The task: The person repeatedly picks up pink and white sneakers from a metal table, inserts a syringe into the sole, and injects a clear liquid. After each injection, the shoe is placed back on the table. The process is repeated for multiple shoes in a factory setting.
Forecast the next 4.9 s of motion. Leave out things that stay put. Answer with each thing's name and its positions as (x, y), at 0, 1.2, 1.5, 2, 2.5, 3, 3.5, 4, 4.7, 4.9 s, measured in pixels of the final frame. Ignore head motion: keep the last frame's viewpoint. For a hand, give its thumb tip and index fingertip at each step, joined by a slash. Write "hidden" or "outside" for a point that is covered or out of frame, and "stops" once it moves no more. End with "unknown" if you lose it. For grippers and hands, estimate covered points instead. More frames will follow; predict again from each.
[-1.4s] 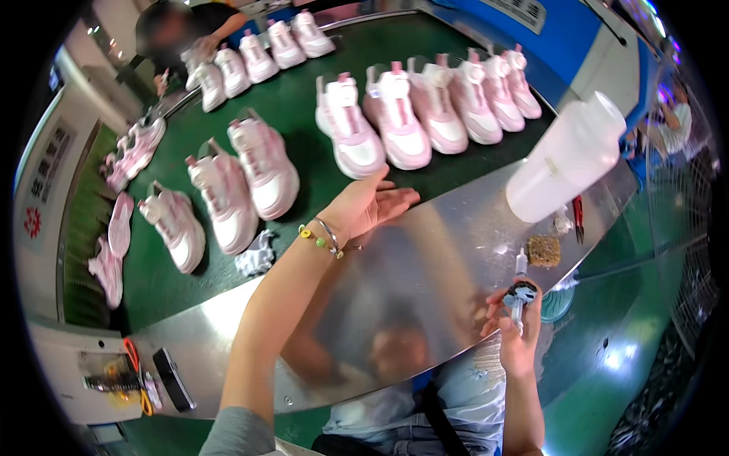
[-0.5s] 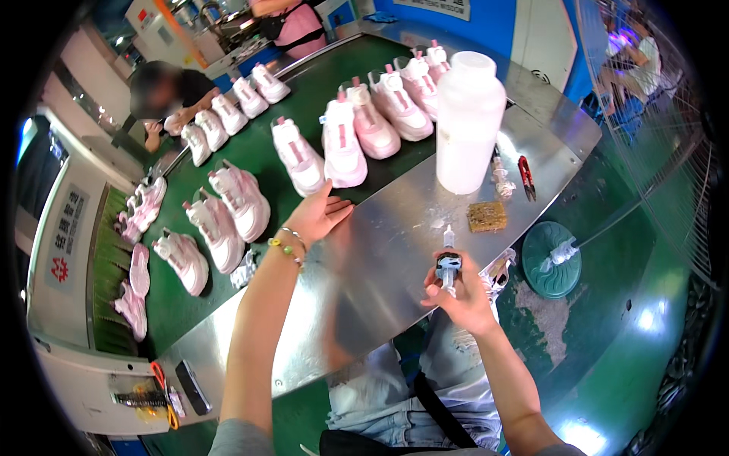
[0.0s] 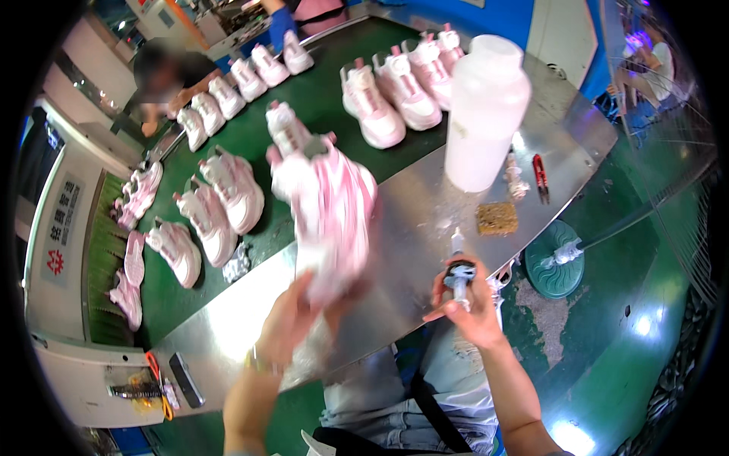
clear syringe with black grip: (459, 271) (454, 358) (435, 323) (418, 357) (422, 375) (404, 363) (406, 358) (439, 384) (434, 389) (420, 368)
pink and white sneaker: (330, 214) (315, 347) (304, 319) (312, 318) (313, 321) (306, 312) (338, 357) (392, 385) (388, 380) (368, 376)
left hand: (304, 273)/(318, 270) (357, 368)/(344, 263) (320, 356)/(320, 239) (267, 288)/(270, 217) (234, 229)/(244, 217) (286, 323)/(269, 278) (328, 429)/(328, 385) (417, 385)/(410, 350) (416, 390)/(415, 354) (397, 426)/(407, 389)
right hand: (440, 307)/(452, 263) (549, 416)/(480, 400) (530, 350)/(468, 348) (509, 393)/(430, 384) (488, 406)/(444, 375) (433, 402)/(403, 371) (453, 376)/(409, 363) (520, 374)/(457, 392) (509, 390)/(448, 397) (499, 357)/(431, 367)

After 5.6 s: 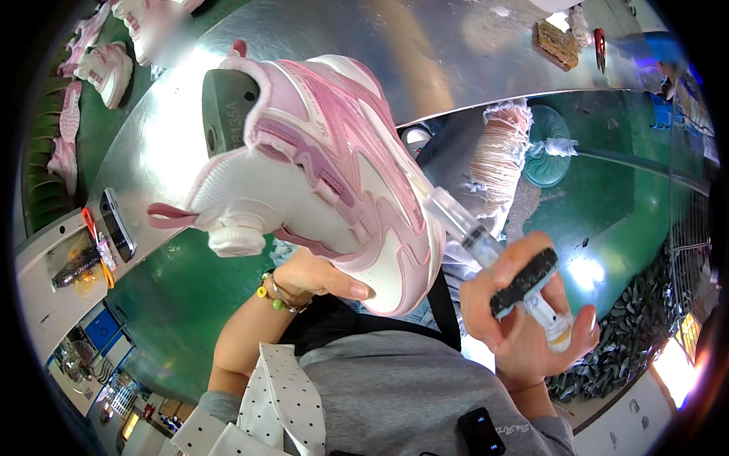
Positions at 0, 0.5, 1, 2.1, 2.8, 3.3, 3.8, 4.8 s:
clear syringe with black grip: (484, 249) (544, 291) (571, 243) outside (164, 33) (626, 75) (608, 59) (651, 185)
pink and white sneaker: (325, 177) (380, 152) (399, 42) (75, 116) (65, 148) stops
pink and white sneaker: (106, 72) (106, 72) (106, 72) (106, 72) (99, 74) (89, 129) (230, 127) outside
crumpled white cloth: (167, 54) (167, 54) (167, 54) (167, 54) (152, 74) (604, 30) (566, 18) (566, 18)
left hand: (360, 295)/(380, 229) (436, 228)/(444, 165) (467, 100)/(471, 77) (75, 148)/(90, 137) (110, 70)/(103, 81) (102, 175)/(99, 151) (168, 149)/(167, 122) unknown
right hand: (612, 303)/(503, 279) (602, 400)/(545, 326) outside/(565, 302) (367, 60)/outside (166, 66)/(159, 42) (593, 51)/(612, 38) (559, 52)/(604, 35) unknown

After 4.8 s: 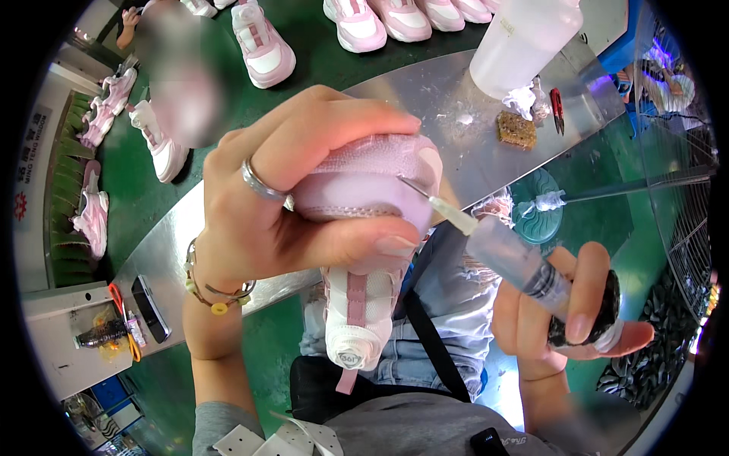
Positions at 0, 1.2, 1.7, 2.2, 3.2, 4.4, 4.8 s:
clear syringe with black grip: (530, 274) (428, 259) (428, 282) (418, 245) (436, 317) (436, 309) (489, 341)
pink and white sneaker: (364, 234) (318, 186) (295, 202) (290, 216) (373, 307) (336, 281) (353, 272)
left hand: (421, 270)/(376, 110) (210, 84)/(251, 59) (204, 95)/(222, 99) (200, 234)/(204, 218) (408, 340)/(416, 294) (380, 363)/(388, 302) (395, 345)/(403, 291)
right hand: (648, 321)/(579, 334) (523, 301)/(444, 289) (485, 323)/(436, 290) (462, 279)/(415, 257) (539, 361)/(457, 339) (532, 316)/(445, 317) (580, 364)/(510, 363)

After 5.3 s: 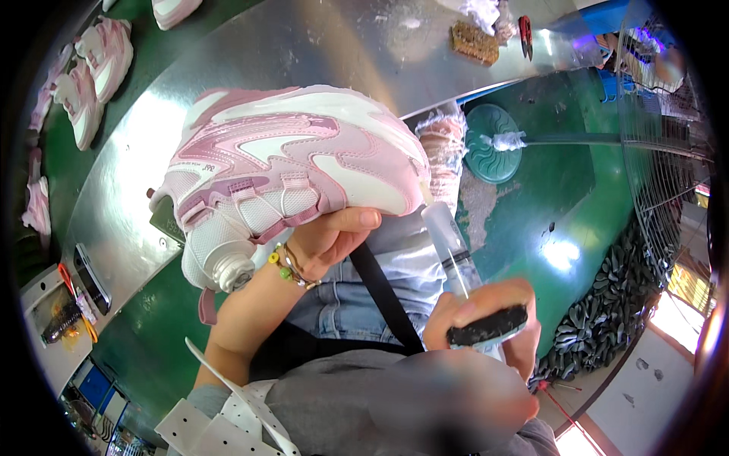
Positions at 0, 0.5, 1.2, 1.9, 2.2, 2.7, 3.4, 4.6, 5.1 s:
clear syringe with black grip: (459, 264) (445, 243) (372, 128) (403, 61) (400, 64) (408, 68) (546, 201) (398, 144) (360, 183)
pink and white sneaker: (290, 169) (271, 93) (102, 163) (37, 179) stops
pink and white sneaker: hidden outside outside outside outside (206, 200) (236, 127) (201, 73) (205, 109)
left hand: (373, 218)/(373, 137) (337, 82)/(365, 78) (97, 189)/(114, 174) (157, 21)/(178, 28) outside (196, 298)/(200, 268) (223, 74)/outside unknown
right hand: (526, 430)/(464, 301) (431, 386)/(442, 313) (432, 252)/(394, 150) (396, 86)/(403, 72) (381, 89)/(390, 72) (414, 91)/(400, 79) unknown

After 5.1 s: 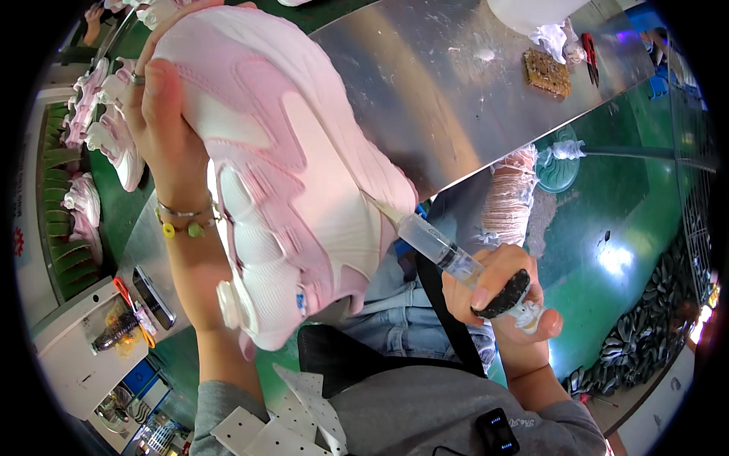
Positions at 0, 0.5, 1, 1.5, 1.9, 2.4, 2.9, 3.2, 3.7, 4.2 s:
clear syringe with black grip: (456, 261) (456, 270) (435, 241) (494, 250) (481, 328) (452, 251) (470, 307) (516, 344) (552, 332) (534, 334)
pink and white sneaker: (285, 177) (291, 173) (294, 197) (380, 274) (389, 280) (346, 258) (331, 273) (363, 268) (395, 235) (383, 168)
left hand: (138, 68)/(191, 23) (202, 83)/(203, 85) (219, 253)/(226, 231) (435, 290)/(420, 226) (430, 274)/(414, 215) (395, 338)/(397, 271) (377, 347)/(386, 274) (399, 330)/(412, 267) (456, 264)/(462, 184) (457, 177)/(465, 155)
right hand: (568, 324)/(478, 295) (514, 335)/(498, 264) (473, 306)/(433, 254) (609, 206)/(532, 258) (542, 348)/(491, 356) (593, 251)/(463, 258) (593, 334)/(489, 325) (604, 386)/(536, 372) (603, 412)/(546, 366) (504, 454)/(518, 371)

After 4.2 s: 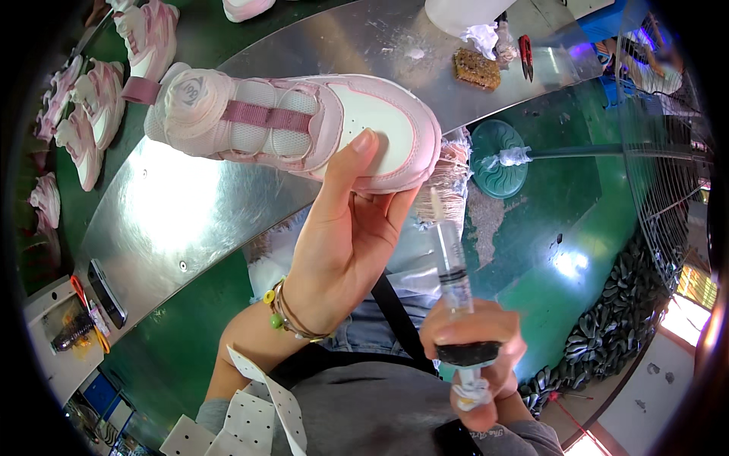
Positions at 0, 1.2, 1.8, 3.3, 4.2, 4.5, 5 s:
clear syringe with black grip: (457, 291) (370, 145) (414, 93) (481, 201) (375, 183) (376, 210) (374, 227)
pink and white sneaker: (290, 128) (48, 189) stops
pink and white sneaker: (80, 148) (87, 148) (102, 146) (254, 177) (234, 148) (227, 156) (231, 160)
left hand: (359, 138)/(375, 129) (87, 138)/(85, 141) (96, 143)/(93, 138) (215, 119)/(224, 7) (143, 65)/(160, 14) (146, 41)/(123, 37) (139, 64)/(131, 63)
right hand: (451, 431)/(444, 330) (381, 190)/(387, 153) (402, 113)/(405, 90) (698, 308)/(571, 305) (544, 226)/(409, 223) (488, 237)/(396, 238) (452, 268)/(423, 215)

